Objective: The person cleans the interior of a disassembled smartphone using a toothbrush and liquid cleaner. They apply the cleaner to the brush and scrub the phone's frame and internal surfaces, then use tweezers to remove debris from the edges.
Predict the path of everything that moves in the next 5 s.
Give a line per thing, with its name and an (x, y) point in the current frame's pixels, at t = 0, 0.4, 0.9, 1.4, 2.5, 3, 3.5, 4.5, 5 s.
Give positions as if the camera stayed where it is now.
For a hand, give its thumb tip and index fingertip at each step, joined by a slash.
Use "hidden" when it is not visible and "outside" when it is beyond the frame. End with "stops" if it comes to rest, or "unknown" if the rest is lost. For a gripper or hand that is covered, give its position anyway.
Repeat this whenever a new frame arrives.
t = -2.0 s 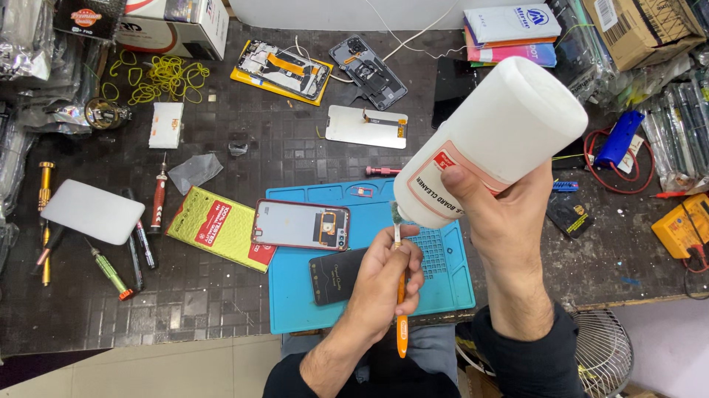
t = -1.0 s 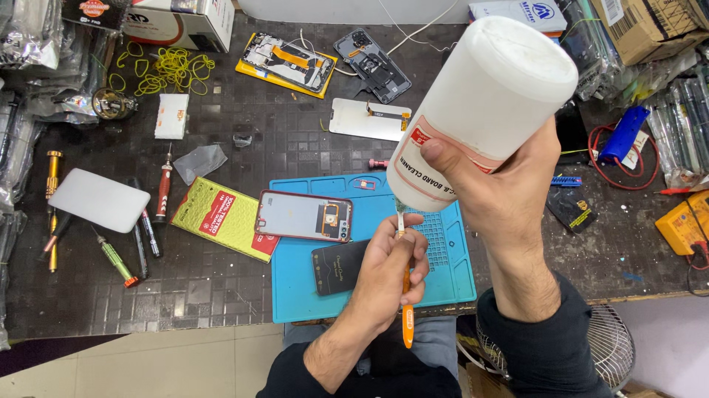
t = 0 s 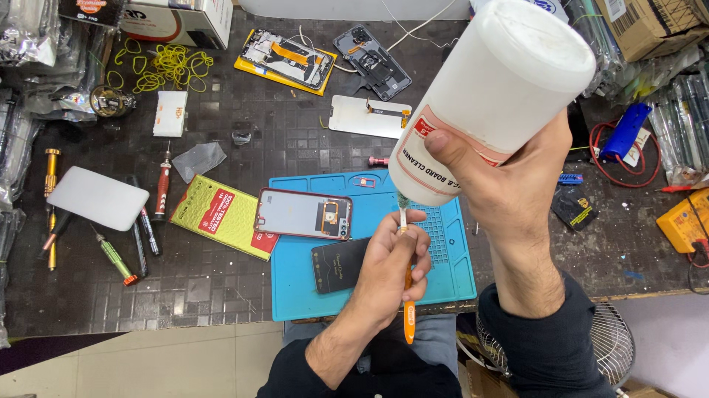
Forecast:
white cleaner bottle: (491, 99) (491, 99) (491, 99) (508, 104) (483, 108) (481, 107) (501, 104) (482, 109) (483, 109)
right hand: (432, 133)/(475, 85) (431, 134)/(468, 92) (432, 129)/(470, 86) (462, 136)/(492, 88) (430, 136)/(472, 95) (429, 131)/(459, 103) (461, 136)/(484, 89) (430, 139)/(462, 103) (432, 136)/(461, 104)

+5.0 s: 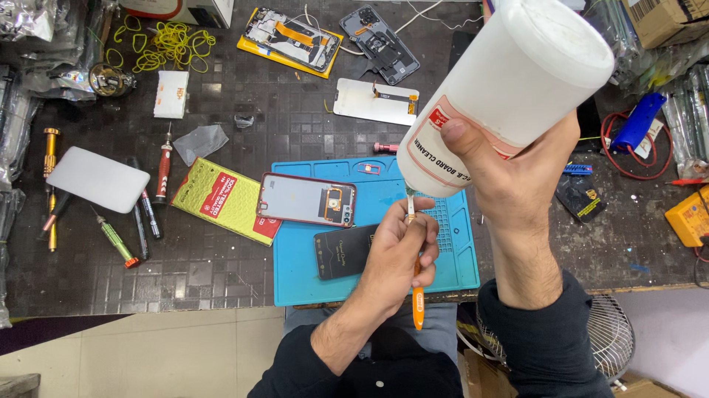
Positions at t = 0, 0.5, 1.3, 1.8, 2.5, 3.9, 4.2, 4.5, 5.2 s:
white cleaner bottle: (504, 93) (530, 98) (565, 57) (560, 71) stops
orange and white toothbrush: (415, 258) (417, 257) (422, 259) (416, 253) (403, 229) (420, 247) (424, 245) (425, 244) (407, 247)
red phone back housing: (307, 200) (307, 200) (307, 200) (307, 200) (307, 200) (324, 183) (348, 195) (355, 191) (365, 197)
left hand: (423, 218)/(433, 206) (425, 221)/(435, 207) (432, 228)/(441, 215) (419, 221)/(429, 212) (400, 214)/(404, 199) (351, 199)/(330, 167) (367, 204)/(370, 188) (369, 194)/(376, 179) (336, 179)/(383, 174)
right hand: (447, 121)/(478, 88) (504, 111)/(520, 82) (588, 51)/(544, 48) (566, 94)/(529, 107) (411, 263)/(406, 241) (427, 272)/(421, 253) (432, 275)/(426, 255) (431, 282)/(430, 256) (419, 282)/(412, 239)

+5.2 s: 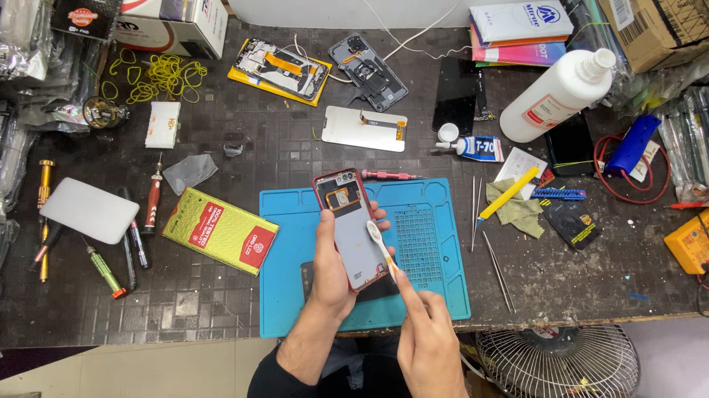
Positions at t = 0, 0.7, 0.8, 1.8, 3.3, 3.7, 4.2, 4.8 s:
orange and white toothbrush: (398, 279) (401, 272) (402, 284) (422, 315) (411, 305) (435, 289) (419, 294) (405, 297)
red phone back housing: (351, 230) (361, 235) (355, 234) (365, 241) (378, 244) (370, 236) (376, 239) (376, 236)
left hand: (321, 213)/(371, 205) (328, 219)/(377, 209) (323, 218)/(373, 206) (328, 209)/(395, 225) (338, 213)/(402, 223) stops
right hand: (411, 315)/(402, 271) (415, 325)/(405, 274) (415, 335)/(404, 279) (471, 338)/(422, 309) (437, 317)/(413, 299) (463, 304)/(439, 288) (444, 306)/(417, 292) (436, 314)/(408, 294)

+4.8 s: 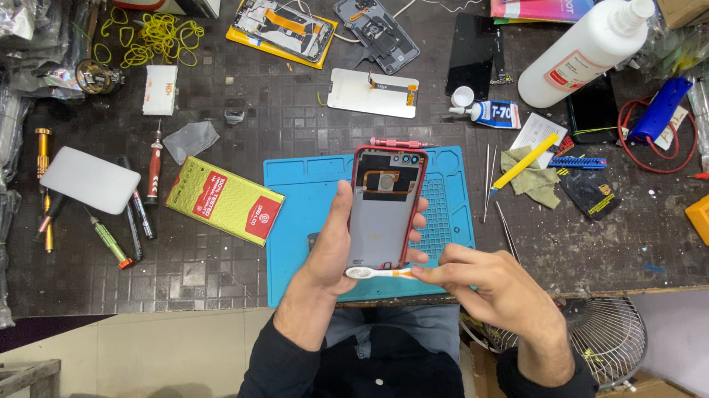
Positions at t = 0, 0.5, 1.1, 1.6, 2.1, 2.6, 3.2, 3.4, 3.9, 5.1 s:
orange and white toothbrush: (414, 273) (415, 276) (438, 287) (405, 299) (406, 302) (487, 207) (432, 177) (443, 170) (404, 201) (409, 253)
red phone back housing: (384, 210) (380, 212) (370, 181) (366, 183) (365, 197) (385, 218) (401, 256) (394, 226) (345, 211) (333, 212)
left hand: (338, 184)/(412, 192) (341, 181)/(419, 194) (311, 157)/(392, 136) (299, 174)/(404, 155) (304, 184)/(393, 165) (342, 190)/(421, 194) (350, 206)/(436, 234) (305, 203)/(393, 195) (305, 222)/(355, 163) (271, 203)/(357, 178)
right hand: (446, 291)/(417, 270) (444, 295)/(418, 274) (428, 283)/(443, 269) (422, 321)/(414, 287) (426, 333)/(413, 290) (488, 237)/(487, 210) (439, 200)/(446, 213) (450, 197)/(445, 207) (407, 231)/(396, 237) (424, 282)/(412, 243)

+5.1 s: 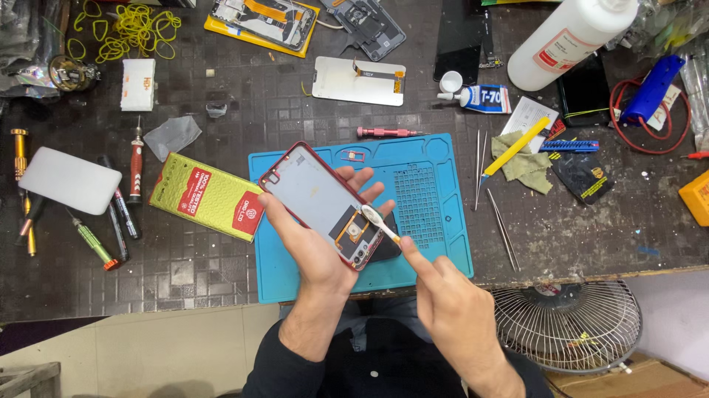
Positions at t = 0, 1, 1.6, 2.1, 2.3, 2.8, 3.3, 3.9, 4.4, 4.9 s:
orange and white toothbrush: (403, 248) (409, 269) (417, 271) (391, 286) (380, 283) (384, 284) (389, 295) (383, 292) (380, 293) (377, 291)
red phone back housing: (322, 207) (364, 214) (361, 214) (340, 196) (340, 195) (345, 204) (335, 205) (342, 211) stops
left hand: (255, 200)/(347, 171) (322, 164)/(401, 205) (316, 166)/(396, 205) (272, 175)/(367, 171) (267, 181)/(367, 168) (272, 196)/(375, 181) (260, 198)/(361, 174) (260, 201)/(372, 188) (257, 202)/(364, 189) (254, 206)/(365, 195)
right hand: (419, 277)/(405, 238) (438, 282)/(407, 265) (444, 287)/(406, 264) (408, 312)/(392, 271) (393, 311)/(386, 271) (400, 314)/(390, 275) (404, 321)/(393, 280) (399, 315)/(388, 278) (398, 320)/(386, 280) (396, 321)/(384, 281)

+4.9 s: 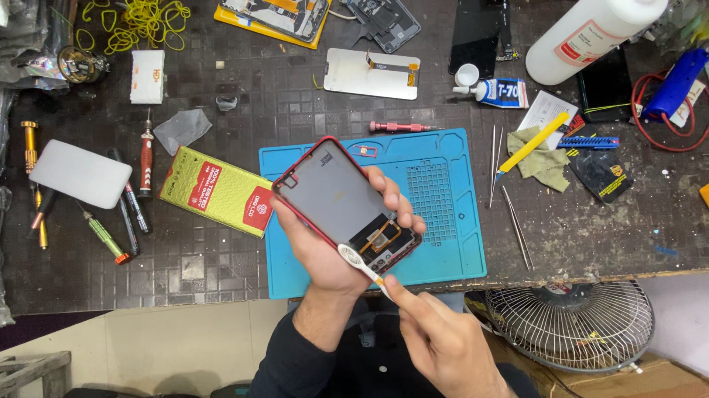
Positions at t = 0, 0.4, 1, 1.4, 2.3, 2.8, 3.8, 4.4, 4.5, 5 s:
orange and white toothbrush: (385, 286) (418, 294) (411, 284) (448, 275) (425, 282) (436, 287) (422, 271) (458, 280) (467, 271) (441, 266)
red phone back housing: (346, 207) (356, 202) (390, 222) (381, 213) (357, 207) (342, 202) (345, 210) (322, 209) (320, 206) (340, 220)
left hand: (262, 200)/(374, 189) (280, 179)/(393, 179) (338, 171)/(429, 215) (333, 163)/(417, 206) (303, 161)/(393, 190) (273, 180)/(372, 171) (281, 197)/(368, 175) (252, 194)/(347, 173) (248, 193)/(346, 172) (273, 196)/(361, 170)
right hand: (405, 316)/(393, 276) (441, 317)/(422, 278) (442, 295)/(407, 276) (483, 294)/(442, 265) (441, 301)/(425, 267) (441, 302)/(445, 272) (435, 300)/(428, 258) (470, 313)/(467, 271) (476, 307)/(478, 266) (453, 298)/(450, 259)

